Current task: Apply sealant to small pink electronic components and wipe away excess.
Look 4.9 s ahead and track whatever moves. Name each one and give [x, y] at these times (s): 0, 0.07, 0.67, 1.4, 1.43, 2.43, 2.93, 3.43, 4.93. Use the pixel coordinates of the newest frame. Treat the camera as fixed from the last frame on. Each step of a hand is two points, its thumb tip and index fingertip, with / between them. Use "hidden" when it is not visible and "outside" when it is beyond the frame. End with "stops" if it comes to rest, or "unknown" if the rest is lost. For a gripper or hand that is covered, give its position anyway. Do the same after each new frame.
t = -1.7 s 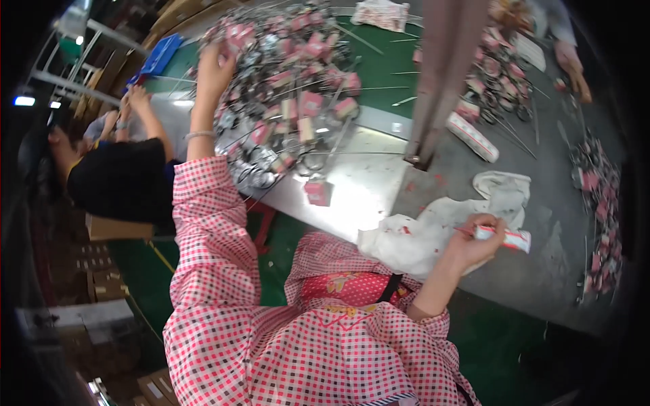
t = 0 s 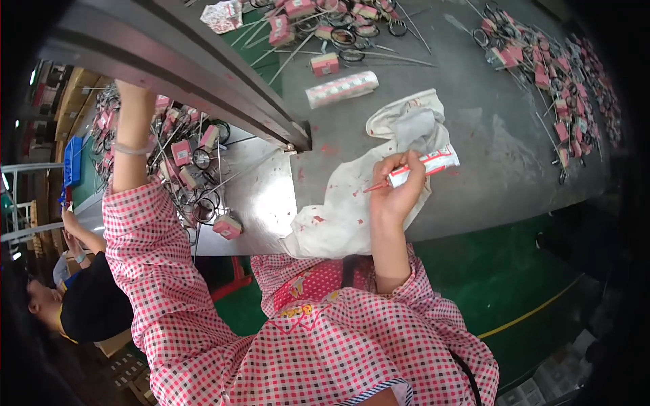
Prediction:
white and red sealant tube with nozzle: [420, 167] [421, 169] [422, 170] [441, 189] [440, 192] [399, 233] [394, 231] [434, 210] [436, 254]
white cloth with red stains: [355, 193] [355, 193] [355, 193] [355, 193] [355, 193] [372, 195] [373, 188] [380, 190] [380, 190]
pink thermostat with coiled wire: hidden hidden hidden [392, 94] [392, 94] [392, 94] [392, 94] [395, 96] [340, 232]
left hand: [146, 52]/[144, 43] [139, 51]/[137, 43] outside [209, 190]/[200, 166] [248, 216]/[240, 188] [325, 241]/[335, 213] [320, 224]/[319, 221] [395, 125]/[386, 112] [353, 271]/[323, 203]
right hand: [414, 151]/[406, 163] [415, 152]/[407, 163] [416, 156]/[406, 167] [439, 174]/[425, 177] [440, 177]/[424, 178] [412, 221]/[382, 215] [401, 219]/[374, 214] [444, 198]/[422, 192] [471, 249]/[432, 217]

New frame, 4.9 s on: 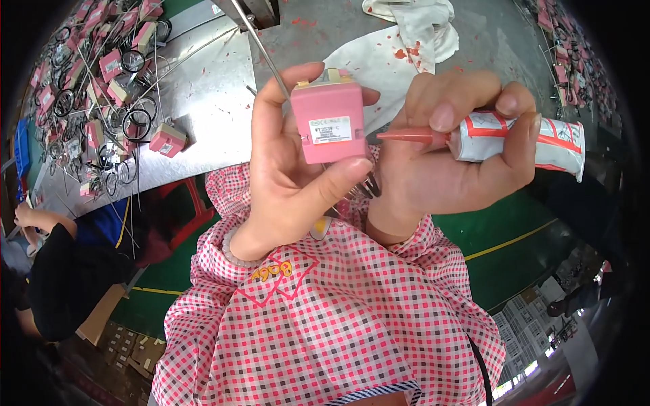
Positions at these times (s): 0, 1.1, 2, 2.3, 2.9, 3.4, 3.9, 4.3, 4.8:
white and red sealant tube with nozzle: [503, 140] [484, 129] [476, 121] [479, 133] [479, 153] [486, 152] [468, 100] [446, 90] [444, 95]
pink thermostat with coiled wire: [329, 120] [323, 115] [324, 115] [321, 114] [317, 109] [294, 119] [270, 107] [267, 105] [273, 108]
left hand: [367, 168]/[311, 62] [353, 154]/[311, 66] [354, 155]/[312, 64] [350, 152]/[309, 67] [345, 146]/[309, 66] [342, 139]/[279, 63] [247, 137]/[274, 70] [245, 124]/[292, 75] [250, 120]/[289, 75]
right hand: [545, 141]/[505, 81] [550, 140]/[507, 70] [535, 122]/[491, 62] [543, 139]/[499, 59] [534, 174]/[507, 94] [544, 184]/[528, 110] [524, 97]/[488, 62] [499, 75]/[458, 47] [490, 90]/[452, 55]

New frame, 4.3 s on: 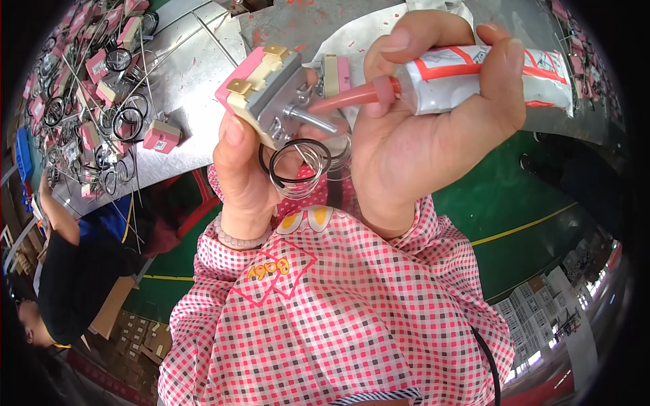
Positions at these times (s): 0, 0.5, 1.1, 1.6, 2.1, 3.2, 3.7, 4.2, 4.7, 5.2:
white and red sealant tube with nozzle: [467, 79] [465, 86] [465, 85] [466, 85] [464, 86] [462, 86] [469, 100] [480, 116] [488, 86] [458, 63]
pink thermostat with coiled wire: [262, 94] [268, 96] [263, 97] [260, 96] [256, 96] [252, 97] [253, 96] [242, 100] [141, 92] [211, 83]
pink thermostat with coiled wire: [336, 76] [336, 76] [336, 76] [336, 76] [336, 76] [336, 76] [336, 76] [336, 76] [290, 75] [275, 96]
left hand: [229, 124]/[286, 60] [234, 120]/[283, 60] [238, 124]/[281, 61] [233, 122]/[276, 61] [225, 121]/[271, 62] [219, 121]/[271, 60] [216, 122]/[268, 61] [196, 123]/[250, 58] [114, 120]/[134, 74] [208, 87]/[178, 67]
right hand: [531, 68]/[481, 29] [521, 85]/[475, 38] [520, 98]/[470, 43] [519, 104]/[470, 45] [514, 102]/[465, 44] [522, 114]/[467, 47] [545, 134]/[491, 55] [561, 143]/[503, 48] [517, 74]/[489, 51] [471, 46]/[450, 39]

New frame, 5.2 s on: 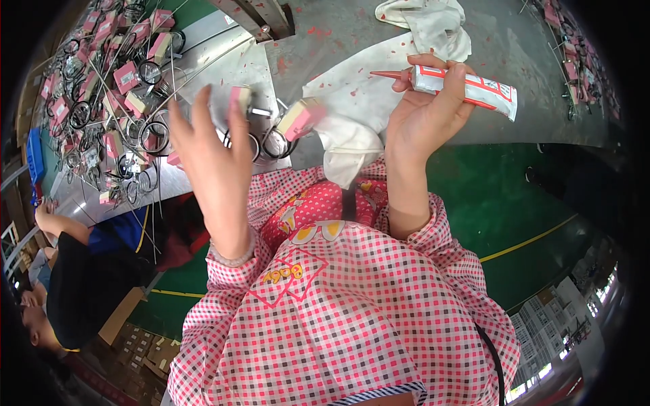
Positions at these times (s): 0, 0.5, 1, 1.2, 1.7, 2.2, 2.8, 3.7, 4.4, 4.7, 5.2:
white and red sealant tube with nozzle: [457, 87] [441, 90] [393, 65] [358, 60] [307, 58] [318, 51] [325, 27] [334, 88] [327, 58] [324, 47] [333, 34]
pink thermostat with coiled wire: [241, 105] hidden hidden hidden hidden hidden hidden hidden [233, 89] stops
pink thermostat with coiled wire: [301, 119] [263, 108] [249, 110] [249, 113] [249, 113] [249, 115] [252, 114] [244, 116] [224, 127] [222, 129] [237, 131]
left hand: [238, 108]/[210, 87] [277, 114]/[264, 95] [281, 128]/[228, 74] [272, 134]/[228, 78] [266, 134]/[219, 76] [266, 137]/[219, 78] [272, 135]/[224, 79] [272, 133]/[219, 80] [223, 150]/[211, 87] [203, 158]/[215, 89] [210, 158]/[227, 90]
right hand: [467, 72]/[450, 66] [453, 72]/[429, 66] [411, 28]/[371, 25] [375, 19]/[341, 19] [307, 15]/[291, 19] [306, 6]/[297, 14] [275, 8]/[289, 11] [378, 50]/[311, 24] unknown

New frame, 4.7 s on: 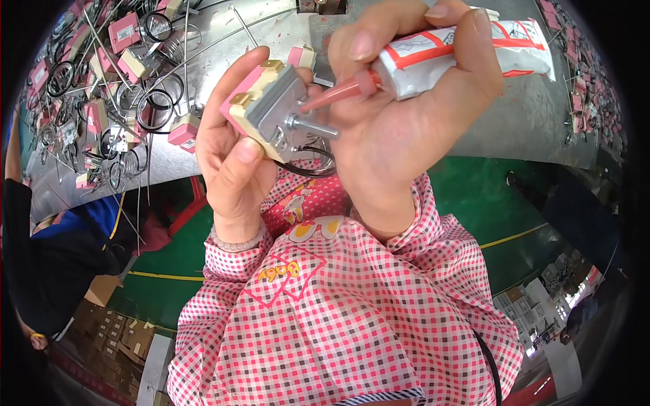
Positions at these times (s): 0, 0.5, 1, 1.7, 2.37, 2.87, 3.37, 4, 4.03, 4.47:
white and red sealant tube with nozzle: [452, 59] [458, 47] [446, 48] [451, 46] [451, 52] [456, 52] [472, 59] [563, 161] [562, 163] [547, 173]
pink thermostat with coiled wire: [302, 58] [302, 58] [302, 58] [302, 58] [302, 58] [302, 58] [302, 58] [166, 53] [122, 55] hidden
pink thermostat with coiled wire: [266, 109] [281, 114] [278, 114] [277, 114] [276, 115] [275, 117] [271, 117] hidden hidden hidden
left hand: [253, 146]/[255, 55] [260, 147]/[268, 60] [255, 149]/[264, 62] stops
right hand: [488, 51]/[433, 31] [493, 48]/[442, 29] [479, 51]/[428, 34] [479, 53]/[424, 32] [478, 53]/[425, 34] [484, 48]/[427, 28] [495, 30]/[418, 8] [575, 145]/[563, 128] [574, 150]/[563, 133] [561, 161]/[543, 151]

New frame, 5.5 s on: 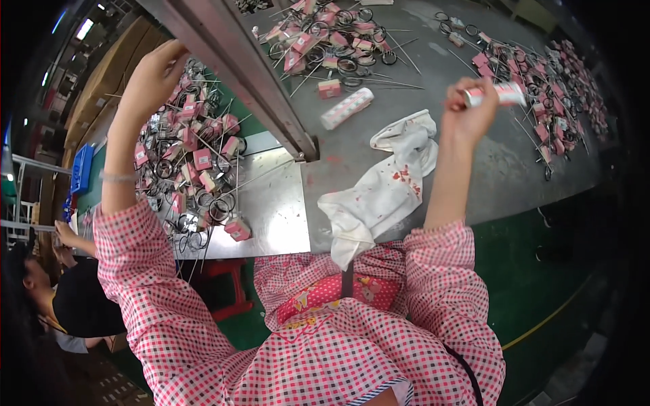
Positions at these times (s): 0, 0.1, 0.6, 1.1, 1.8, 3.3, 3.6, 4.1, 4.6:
white and red sealant tube with nozzle: [493, 95] [467, 80] [454, 92] [461, 100] [454, 189] [392, 214] [386, 214] [366, 228] [387, 276]
pink thermostat with coiled wire: hidden hidden [304, 44] [206, 23] [312, 234] [308, 255] [306, 255] [305, 254] [307, 247]
left hand: [182, 64]/[185, 54] [216, 46]/[224, 33] [312, 53]/[306, 31] [220, 17]/[208, 14] [279, 208]/[317, 202] [268, 227]/[318, 225] [266, 227]/[317, 227] [266, 228]/[317, 226] [275, 219]/[317, 216]
right hand: [487, 80]/[476, 86] [469, 73]/[459, 79] [455, 84]/[446, 88] [465, 92]/[456, 94] [475, 174]/[455, 172] [413, 191]/[376, 205] [409, 196]/[371, 207] [400, 208]/[363, 209] [393, 292]/[374, 260]

